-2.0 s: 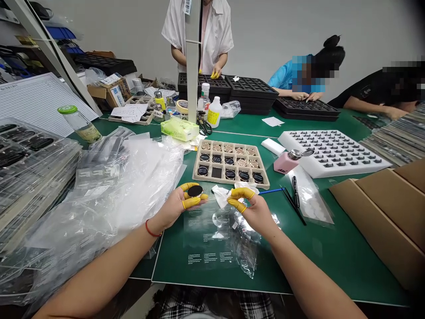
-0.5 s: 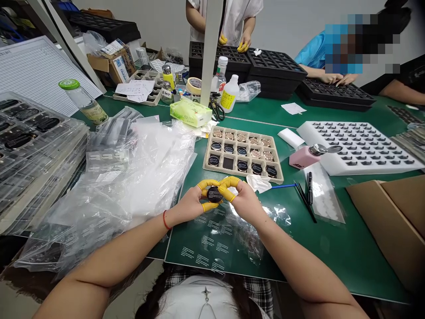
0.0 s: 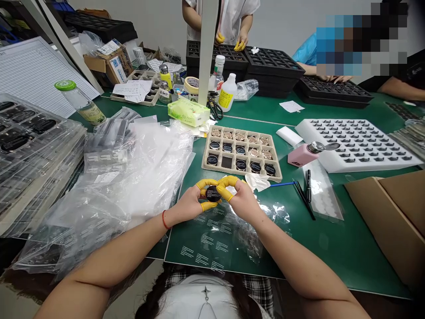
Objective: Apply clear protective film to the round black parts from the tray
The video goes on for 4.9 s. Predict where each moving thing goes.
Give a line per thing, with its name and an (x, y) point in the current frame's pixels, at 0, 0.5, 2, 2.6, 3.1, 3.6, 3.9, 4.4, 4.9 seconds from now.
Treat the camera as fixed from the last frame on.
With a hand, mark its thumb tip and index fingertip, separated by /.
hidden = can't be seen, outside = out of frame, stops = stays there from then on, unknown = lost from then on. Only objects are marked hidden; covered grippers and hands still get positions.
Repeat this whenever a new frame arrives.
round black part: (213, 193) (213, 194) (212, 197) (214, 192) (226, 160) stops
round black part: (254, 152) (254, 152) (254, 152) (254, 152) (254, 152) (254, 152) (256, 152) (211, 191) (213, 204)
white scraper card with yellow tape: hidden hidden (215, 195) (246, 189) stops
left hand: (220, 204)/(219, 185) (220, 204)/(219, 185) (220, 207)/(220, 188) (219, 204)/(219, 184) (215, 195)/(214, 179) (217, 192)/(216, 181) (218, 190)/(216, 179) (219, 203)/(217, 179) (220, 214)/(224, 204)
right hand: (219, 188)/(217, 191) (219, 187)/(216, 191) (222, 198)/(216, 195) (246, 185)/(244, 179) (232, 155)/(230, 154) (253, 152)/(256, 152) (256, 152)/(256, 149) (219, 198)/(213, 198) (218, 201)/(212, 201)

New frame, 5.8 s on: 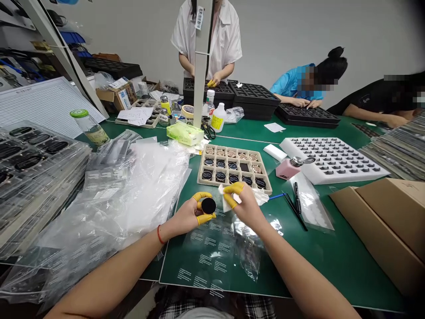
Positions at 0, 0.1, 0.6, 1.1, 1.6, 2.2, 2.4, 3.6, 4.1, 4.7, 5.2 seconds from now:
round black part: (209, 206) (204, 209) (201, 211) (207, 205) (202, 196) (215, 214) (216, 216) (216, 217) (216, 216) (211, 209) (211, 212)
small white wiping cloth: (226, 198) (204, 214) (204, 210) (218, 195) stops
white scraper card with yellow tape: (238, 199) (238, 199) (238, 199) (238, 199) (238, 199) (238, 199) (238, 199) (238, 199) (238, 199) (238, 194) (215, 201)
left hand: (214, 218)/(213, 199) (214, 220)/(214, 202) (214, 221)/(215, 204) (214, 215)/(210, 197) (212, 204)/(208, 193) (221, 225)/(221, 206) (221, 227)/(222, 207) (220, 229)/(222, 208) (221, 229)/(221, 208) (219, 219)/(216, 201) (218, 221)/(217, 204)
right hand: (221, 199)/(218, 199) (211, 209)/(207, 209) (208, 212)/(201, 212) (228, 202)/(225, 195) (227, 206)/(228, 204) (222, 210)/(224, 214) (221, 210)/(221, 213) (222, 211)/(222, 213) (222, 211)/(221, 214) (240, 197)/(239, 197) (222, 204)/(217, 205)

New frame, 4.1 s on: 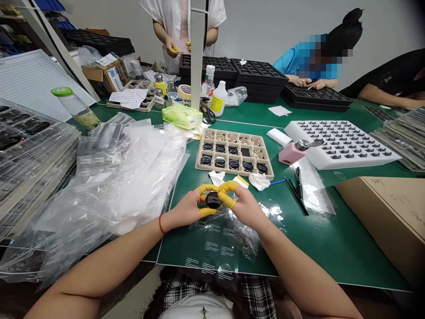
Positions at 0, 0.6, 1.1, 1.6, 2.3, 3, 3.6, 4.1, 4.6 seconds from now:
round black part: (214, 200) (208, 193) (209, 196) (209, 195) (211, 198) (210, 198) (211, 196) (219, 175) (245, 151)
white scraper card with yellow tape: (241, 182) (238, 178) (211, 182) (207, 200) (218, 199) (211, 198) (235, 185) (240, 192) (240, 192)
left hand: (218, 212)/(219, 192) (217, 202)/(214, 185) (216, 205)/(216, 188) (216, 207)/(215, 190) (218, 209)/(217, 191) (217, 210)/(218, 193) (217, 208)/(216, 191) (217, 204)/(216, 185) (215, 198)/(215, 187)
right hand: (220, 195)/(219, 197) (240, 182)/(239, 182) (220, 188)/(215, 189) (225, 204)/(209, 201) (226, 201)/(219, 196) (220, 202)/(212, 199) (238, 187)/(235, 179) (226, 171)/(222, 164) (245, 141)/(247, 140)

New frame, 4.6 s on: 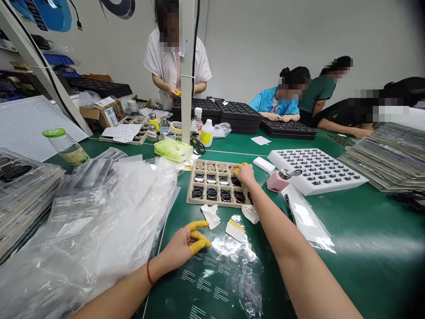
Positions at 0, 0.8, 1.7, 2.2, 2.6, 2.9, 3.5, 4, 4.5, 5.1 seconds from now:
round black part: (236, 170) (193, 233) (202, 242) (200, 237) (198, 238) (194, 239) (198, 232) (200, 234) (185, 217) (190, 225)
small white wiping cloth: (211, 215) (211, 215) (211, 215) (211, 217) (197, 228) (191, 236) (196, 241) (208, 216) (208, 211) (208, 211)
left hand: (209, 242)/(208, 226) (207, 244)/(208, 220) (208, 261)/(210, 232) (208, 252)/(207, 228) (205, 248)/(206, 228) (203, 247)/(205, 226) (202, 246)/(203, 223) (207, 246)/(204, 223) (197, 227)/(188, 210) (202, 234)/(199, 224)
right hand: (235, 171)/(236, 170) (203, 240)/(193, 241) (220, 228)/(217, 231) (212, 217)/(209, 216) (202, 234)/(194, 234) (199, 239)/(191, 240) (202, 239)/(197, 239) (209, 220)/(205, 219) (211, 233)/(206, 224) (209, 240)/(206, 235)

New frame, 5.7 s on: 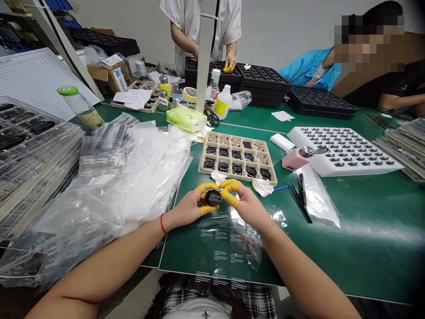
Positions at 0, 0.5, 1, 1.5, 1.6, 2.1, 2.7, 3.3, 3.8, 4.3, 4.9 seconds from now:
white scraper card with yellow tape: hidden hidden hidden hidden hidden (243, 198) (215, 193) (219, 186) (209, 203) (211, 196) (212, 189)
right hand: (223, 192)/(223, 195) (220, 195)/(220, 199) (221, 196)/(221, 199) (221, 197)/(221, 199) (221, 196)/(221, 199) (240, 196)/(241, 192) (224, 197)/(219, 195) (223, 193)/(216, 189) (221, 206)/(211, 207) (220, 201)/(213, 196) (221, 197)/(214, 193)

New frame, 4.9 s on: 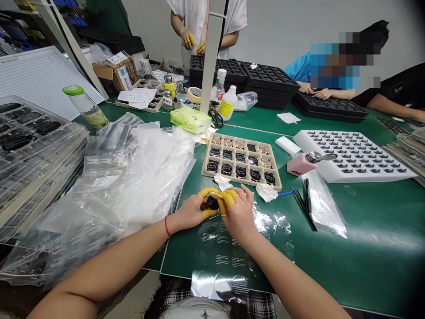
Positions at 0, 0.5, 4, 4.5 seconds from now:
white scraper card with yellow tape: (216, 196) (248, 194) hidden hidden
right hand: (225, 202)/(217, 198) (252, 191)/(250, 185) unknown

